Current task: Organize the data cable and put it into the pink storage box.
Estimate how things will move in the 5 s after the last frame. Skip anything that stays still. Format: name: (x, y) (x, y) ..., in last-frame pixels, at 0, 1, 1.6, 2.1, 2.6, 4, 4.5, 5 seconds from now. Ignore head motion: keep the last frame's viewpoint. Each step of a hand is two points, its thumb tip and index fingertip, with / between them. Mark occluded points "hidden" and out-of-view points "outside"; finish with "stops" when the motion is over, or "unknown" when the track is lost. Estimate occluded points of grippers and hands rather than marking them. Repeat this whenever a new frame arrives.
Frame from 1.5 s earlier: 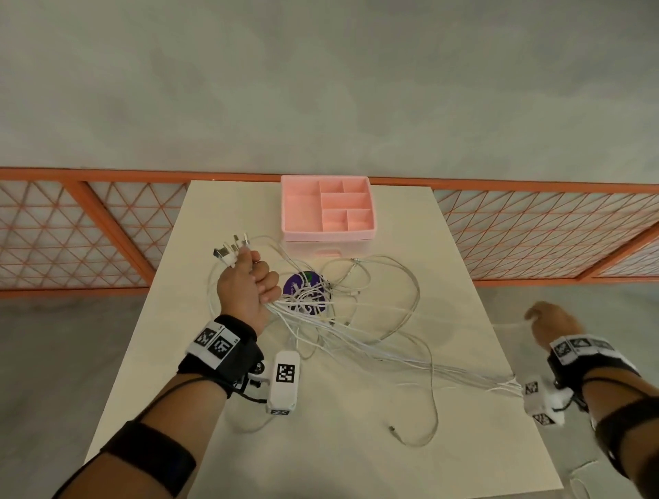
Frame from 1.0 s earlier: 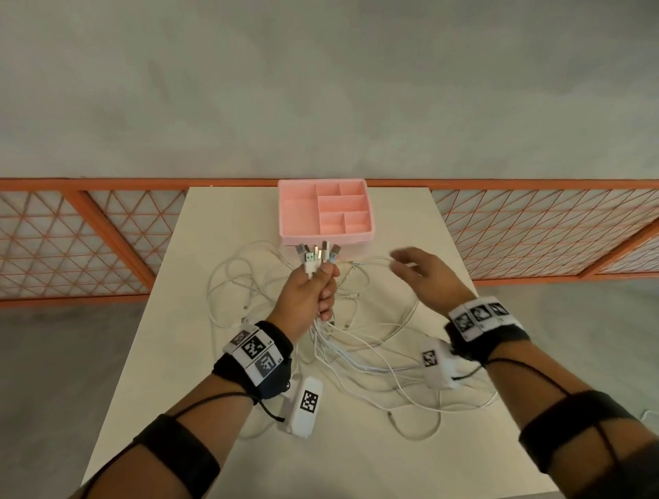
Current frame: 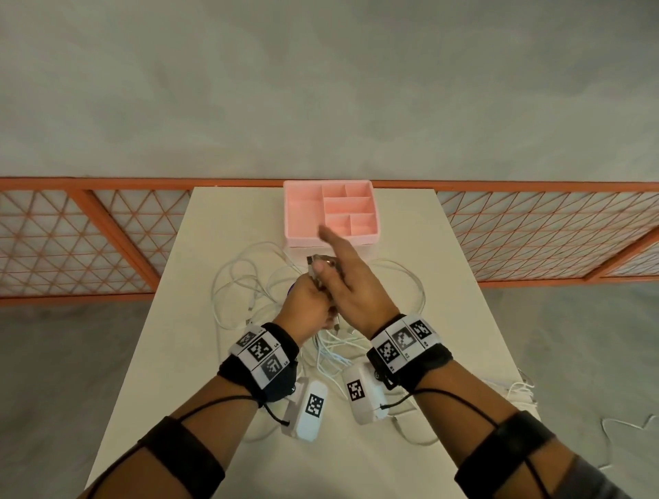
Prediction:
bundle of white data cables: (329, 342) (350, 333) (337, 351) (322, 364) (308, 346) (317, 342) (326, 329) (312, 333)
white data cable: hidden hidden hidden hidden hidden (373, 304) (377, 199) (340, 242)
left hand: (332, 285)/(337, 295) (306, 258)/(299, 282) (342, 289)/(327, 305) (319, 329)/(328, 318) (308, 302)/(309, 308) (296, 300)/(302, 309) (301, 282)/(307, 292) (306, 293)/(313, 294)
right hand: (316, 263)/(321, 230) (555, 320)/(566, 336) (442, 326)/(430, 309) (318, 303)/(303, 291) (299, 369)/(308, 371) (376, 306)/(377, 306) (379, 139)/(384, 147) (312, 284)/(303, 288)

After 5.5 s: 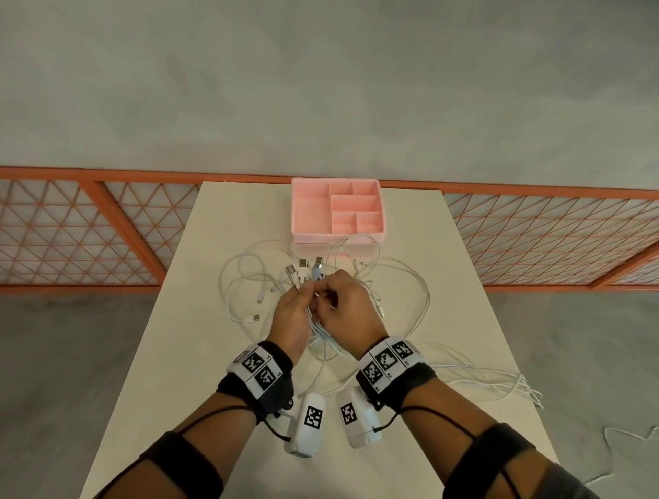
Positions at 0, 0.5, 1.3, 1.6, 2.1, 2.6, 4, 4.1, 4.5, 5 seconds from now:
bundle of white data cables: (319, 331) (312, 307) (318, 319) (316, 321) (322, 339) (322, 338) (312, 311) (309, 306) (329, 308) (333, 363)
white data cable: (355, 238) (358, 237) (322, 276) (347, 241) (333, 278) (395, 254) (429, 290) (432, 292) hidden hidden
left hand: (306, 286)/(322, 290) (269, 257)/(281, 271) (305, 265)/(308, 268) (304, 267)/(310, 274) (318, 281)/(319, 285) (309, 279)/(309, 283) (285, 246)/(297, 262) (260, 238)/(272, 254) (249, 238)/(262, 254) (304, 276)/(308, 296)
right hand: (319, 297)/(311, 293) (394, 305)/(398, 313) (319, 277)/(322, 285) (357, 220)/(355, 223) (333, 278)/(339, 291) (399, 235)/(402, 211) (307, 326)/(321, 333) (340, 325)/(354, 336) (475, 343)/(490, 359) (494, 404)/(506, 387)

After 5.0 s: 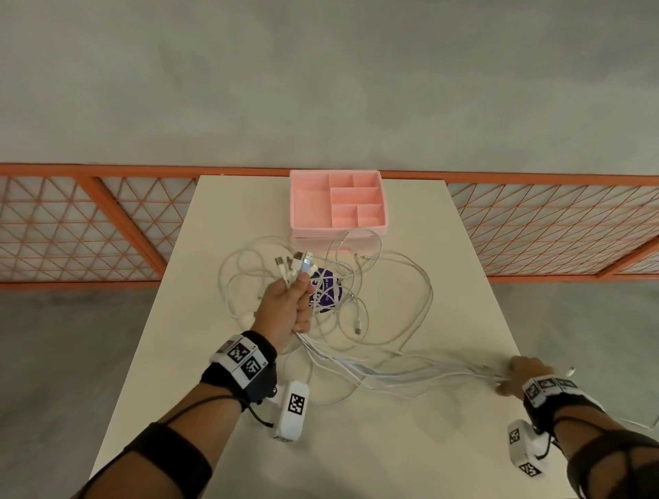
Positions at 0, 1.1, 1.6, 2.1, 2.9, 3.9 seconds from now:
bundle of white data cables: (335, 360) (321, 353) (323, 352) (309, 316) (313, 322) (316, 347)
left hand: (302, 273)/(307, 293) (326, 307)/(331, 320) (321, 309)/(329, 321) (305, 275)/(310, 287) (307, 285)/(318, 292) (298, 296)/(307, 301)
right hand: (499, 398)/(511, 381) (312, 284)/(293, 273) (312, 282)/(302, 271) (303, 328)/(323, 281) (323, 319)/(331, 322) (377, 297)/(373, 294)

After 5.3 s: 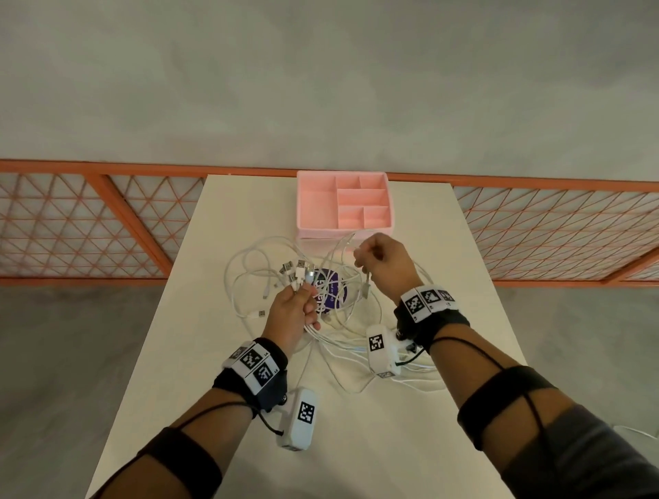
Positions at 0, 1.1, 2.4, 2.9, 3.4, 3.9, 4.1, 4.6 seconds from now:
white data cable: (366, 273) (326, 300) (362, 279) (344, 284) (356, 280) (390, 231) (402, 226) (343, 262)
left hand: (308, 286)/(315, 295) (317, 288)/(317, 294) (321, 288)/(325, 288) (325, 287)/(327, 295) (329, 288)/(332, 292) (329, 291)/(332, 293) (324, 291)/(327, 295) (326, 283)/(330, 283)
right hand: (359, 253)/(361, 255) (325, 307)/(331, 315) (364, 259)/(359, 251) (344, 274)/(347, 294) (355, 284)/(354, 254) (424, 194)/(416, 207) (418, 237)/(425, 224) (345, 250)/(350, 267)

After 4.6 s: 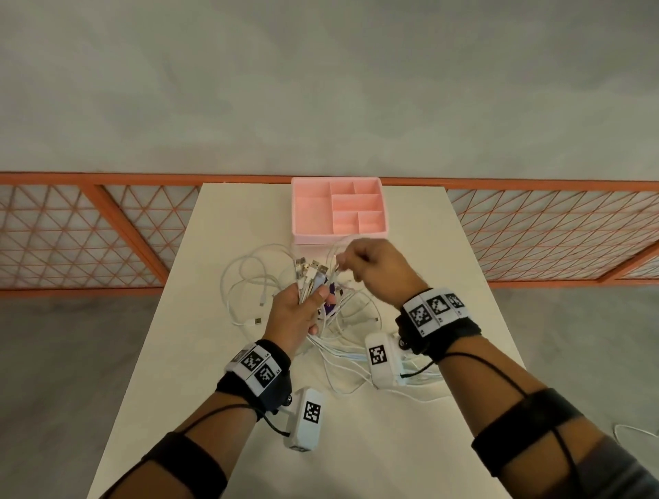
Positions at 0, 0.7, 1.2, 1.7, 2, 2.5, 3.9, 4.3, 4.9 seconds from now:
bundle of white data cables: (329, 349) (330, 354) (327, 354) (329, 362) (329, 350) (347, 335) (332, 368) (324, 363) (302, 361)
white data cable: (338, 268) (376, 237) (343, 291) (406, 194) (442, 239) (456, 266) hidden hidden hidden
left hand: (321, 289)/(325, 289) (323, 293)/(325, 298) (318, 293)/(322, 296) (312, 297)/(312, 307) (298, 282)/(301, 298) (313, 256)/(319, 275) (311, 286)/(310, 306) (319, 299)/(322, 311) (309, 336)/(312, 346)
right hand: (339, 256)/(344, 273) (396, 261)/(390, 219) (340, 303)/(357, 302) (438, 142)/(440, 158) (530, 208)/(529, 208) (492, 302)/(491, 303) (470, 382)/(482, 365) (322, 284)/(328, 268) (283, 302)/(279, 291)

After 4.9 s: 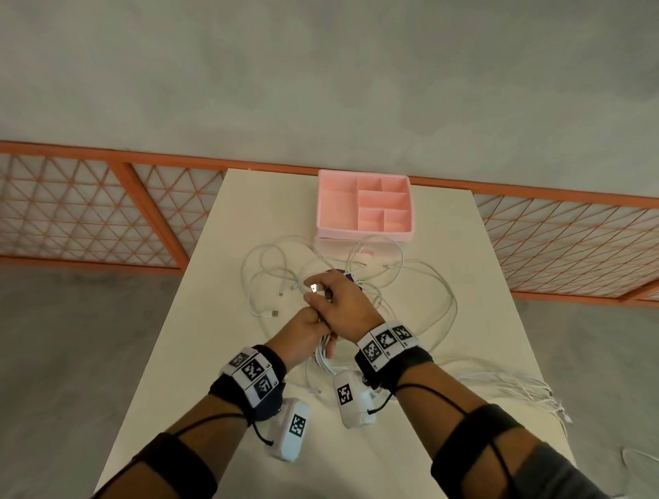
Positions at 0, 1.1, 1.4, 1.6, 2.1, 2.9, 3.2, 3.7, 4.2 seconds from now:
bundle of white data cables: (323, 355) (317, 360) (291, 327) (275, 341) (261, 356) (320, 314) (333, 318) (332, 325) (331, 302)
left hand: (331, 330)/(335, 341) (321, 323)/(329, 328) (278, 285)/(279, 295) (248, 299)/(250, 309) (228, 316)/(227, 325) (294, 261)/(304, 271) (311, 263)/(322, 274) (327, 267)/(331, 279) (301, 247)/(306, 264)
right hand: (308, 294)/(304, 283) (302, 298)/(302, 283) (287, 349)/(293, 337) (271, 359)/(283, 354) (256, 301)/(238, 289) (303, 267)/(310, 283) (323, 292)/(333, 306) (325, 295)/(326, 290) (366, 295)/(369, 302)

